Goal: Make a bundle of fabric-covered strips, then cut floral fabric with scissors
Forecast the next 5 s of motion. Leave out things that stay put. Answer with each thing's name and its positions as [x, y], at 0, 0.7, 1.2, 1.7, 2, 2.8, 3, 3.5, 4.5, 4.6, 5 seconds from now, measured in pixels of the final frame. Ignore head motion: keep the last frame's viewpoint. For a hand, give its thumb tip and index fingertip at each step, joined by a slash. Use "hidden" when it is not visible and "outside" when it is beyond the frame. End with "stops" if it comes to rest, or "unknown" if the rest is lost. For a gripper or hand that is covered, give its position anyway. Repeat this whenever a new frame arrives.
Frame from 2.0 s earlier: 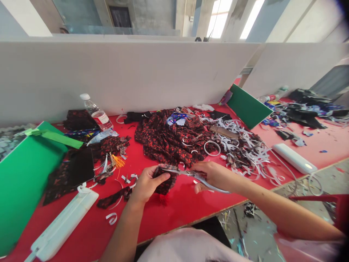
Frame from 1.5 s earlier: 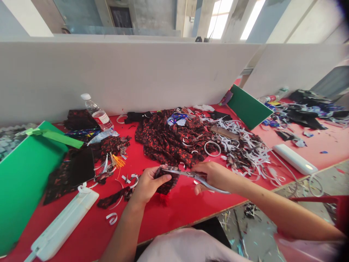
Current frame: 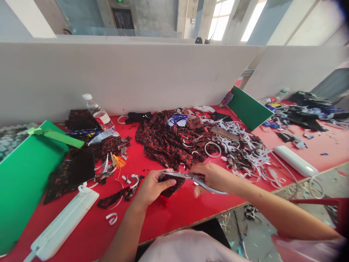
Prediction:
silver scissors with pale handles: [191, 177] [190, 178] [198, 176] [190, 160] [182, 156] [193, 168] [200, 183] [195, 180] stops
small folded dark floral fabric piece: [172, 185] [173, 186] [171, 188] [172, 188] [172, 178] [153, 161] [152, 160] [156, 162] stops
left hand: [176, 181]/[177, 177] [178, 185]/[179, 181] [176, 182]/[177, 180] [178, 180]/[175, 161] [167, 166]/[160, 153] [163, 162]/[159, 156] [162, 161]/[157, 156] [165, 164]/[161, 159] stops
right hand: [191, 195]/[195, 183] [189, 194]/[193, 183] [198, 188]/[195, 183] [185, 178]/[182, 166] [178, 169]/[176, 160] [189, 174]/[186, 174] [199, 186]/[193, 189] [198, 184]/[189, 189] [198, 183]/[190, 191] stops

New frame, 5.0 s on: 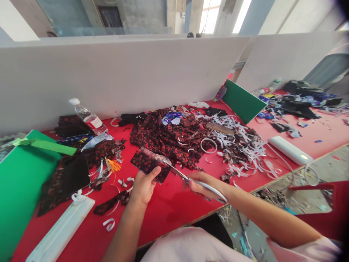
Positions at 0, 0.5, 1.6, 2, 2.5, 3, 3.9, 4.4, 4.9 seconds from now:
silver scissors with pale handles: [190, 180] [190, 181] [187, 181] [187, 181] [185, 179] stops
small folded dark floral fabric piece: [151, 164] [151, 164] [154, 165] [155, 166] [157, 166] [159, 167] stops
left hand: [160, 167]/[156, 161] [160, 167]/[156, 161] [163, 169]/[160, 163] [164, 169]/[161, 163] [167, 171]/[164, 163] [156, 163]/[159, 157] [161, 165]/[162, 158] stops
right hand: [191, 183]/[187, 192] [190, 186]/[186, 192] [185, 188]/[186, 190] [184, 190]/[185, 189] [182, 190]/[184, 187] [180, 190]/[181, 187] [177, 196]/[186, 189] stops

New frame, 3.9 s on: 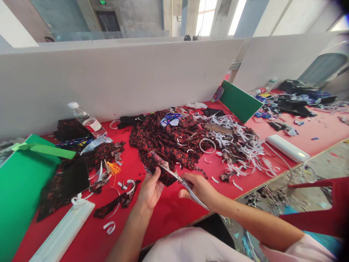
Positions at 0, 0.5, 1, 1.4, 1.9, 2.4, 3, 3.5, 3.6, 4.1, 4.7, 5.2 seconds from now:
small folded dark floral fabric piece: [160, 168] [160, 168] [161, 168] [163, 170] [163, 171] [163, 173] stops

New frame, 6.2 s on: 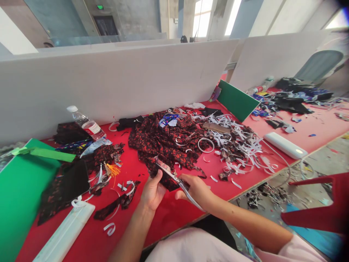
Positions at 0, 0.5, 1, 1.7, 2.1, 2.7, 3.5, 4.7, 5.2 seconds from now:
silver scissors with pale handles: [179, 181] [179, 183] [179, 183] [178, 181] [178, 180] [178, 180] [179, 180] [191, 184] [181, 186]
left hand: [161, 170]/[160, 162] [159, 169]/[161, 166] [157, 167]/[159, 165] [159, 168]/[160, 165] [160, 168]/[160, 164] [161, 169]/[161, 164] [162, 169]/[161, 164] [154, 167]/[156, 165] [153, 167]/[154, 165]
right hand: [172, 196]/[184, 190] [172, 196]/[181, 190] [172, 196]/[181, 189] [171, 195]/[180, 187] [171, 194]/[179, 186] [172, 194]/[181, 187] [174, 192]/[181, 187] [188, 192]/[186, 189] [176, 199]/[182, 185]

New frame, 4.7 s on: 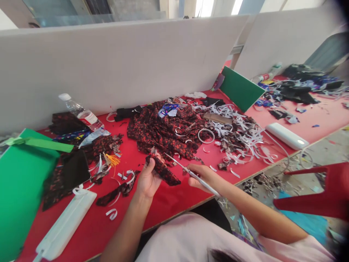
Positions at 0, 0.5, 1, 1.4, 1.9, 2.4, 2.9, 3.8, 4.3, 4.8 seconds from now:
silver scissors with pale handles: [190, 173] [180, 175] [179, 173] [179, 174] [179, 173] [179, 173] [191, 173] [201, 179] [202, 180] [199, 157]
small folded dark floral fabric piece: [162, 168] [162, 169] [162, 169] [162, 169] [162, 168] [161, 168] [157, 167] [160, 175] [161, 176] [160, 179]
left hand: [153, 158]/[155, 155] [152, 157]/[153, 155] [153, 158]/[154, 154] [153, 158]/[155, 155] [154, 158]/[155, 155] [153, 159]/[154, 155] [161, 164]/[160, 157] [166, 178]/[166, 171] [167, 178]/[167, 174] [160, 164]/[158, 164]
right hand: [187, 182]/[185, 178] [175, 188]/[182, 174] [175, 185]/[182, 174] [175, 186]/[182, 174] [175, 186]/[182, 175] [174, 187]/[182, 176] [192, 190]/[192, 178] [204, 196]/[200, 187] [205, 199]/[201, 187] [190, 170]/[190, 161]

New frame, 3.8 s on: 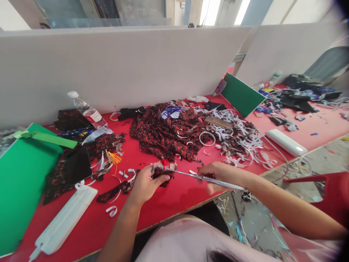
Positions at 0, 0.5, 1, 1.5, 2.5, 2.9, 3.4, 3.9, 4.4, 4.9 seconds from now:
silver scissors with pale handles: [202, 178] [204, 179] [201, 157] [181, 160] [193, 163] [201, 174] [200, 185] [203, 183] [202, 184] [200, 184]
small folded dark floral fabric piece: [162, 173] [163, 175] [163, 177] [169, 180] [170, 178] [157, 179] [162, 184] [161, 180] stops
left hand: [169, 176]/[168, 169] [170, 177]/[169, 173] [163, 163]/[161, 163] [158, 159]/[165, 159] [174, 170]/[175, 163] [163, 170]/[163, 169] [170, 176]/[169, 176] [167, 180]/[167, 172] [167, 176]/[166, 172] [166, 177]/[165, 172]
right hand: [205, 194]/[201, 186] [206, 197]/[202, 187] [192, 169]/[192, 161] [171, 174]/[173, 163] [175, 174]/[180, 162] [206, 179]/[195, 181] [205, 191]/[194, 194] [204, 195]/[199, 187] [202, 196]/[197, 191] [202, 195]/[197, 191]

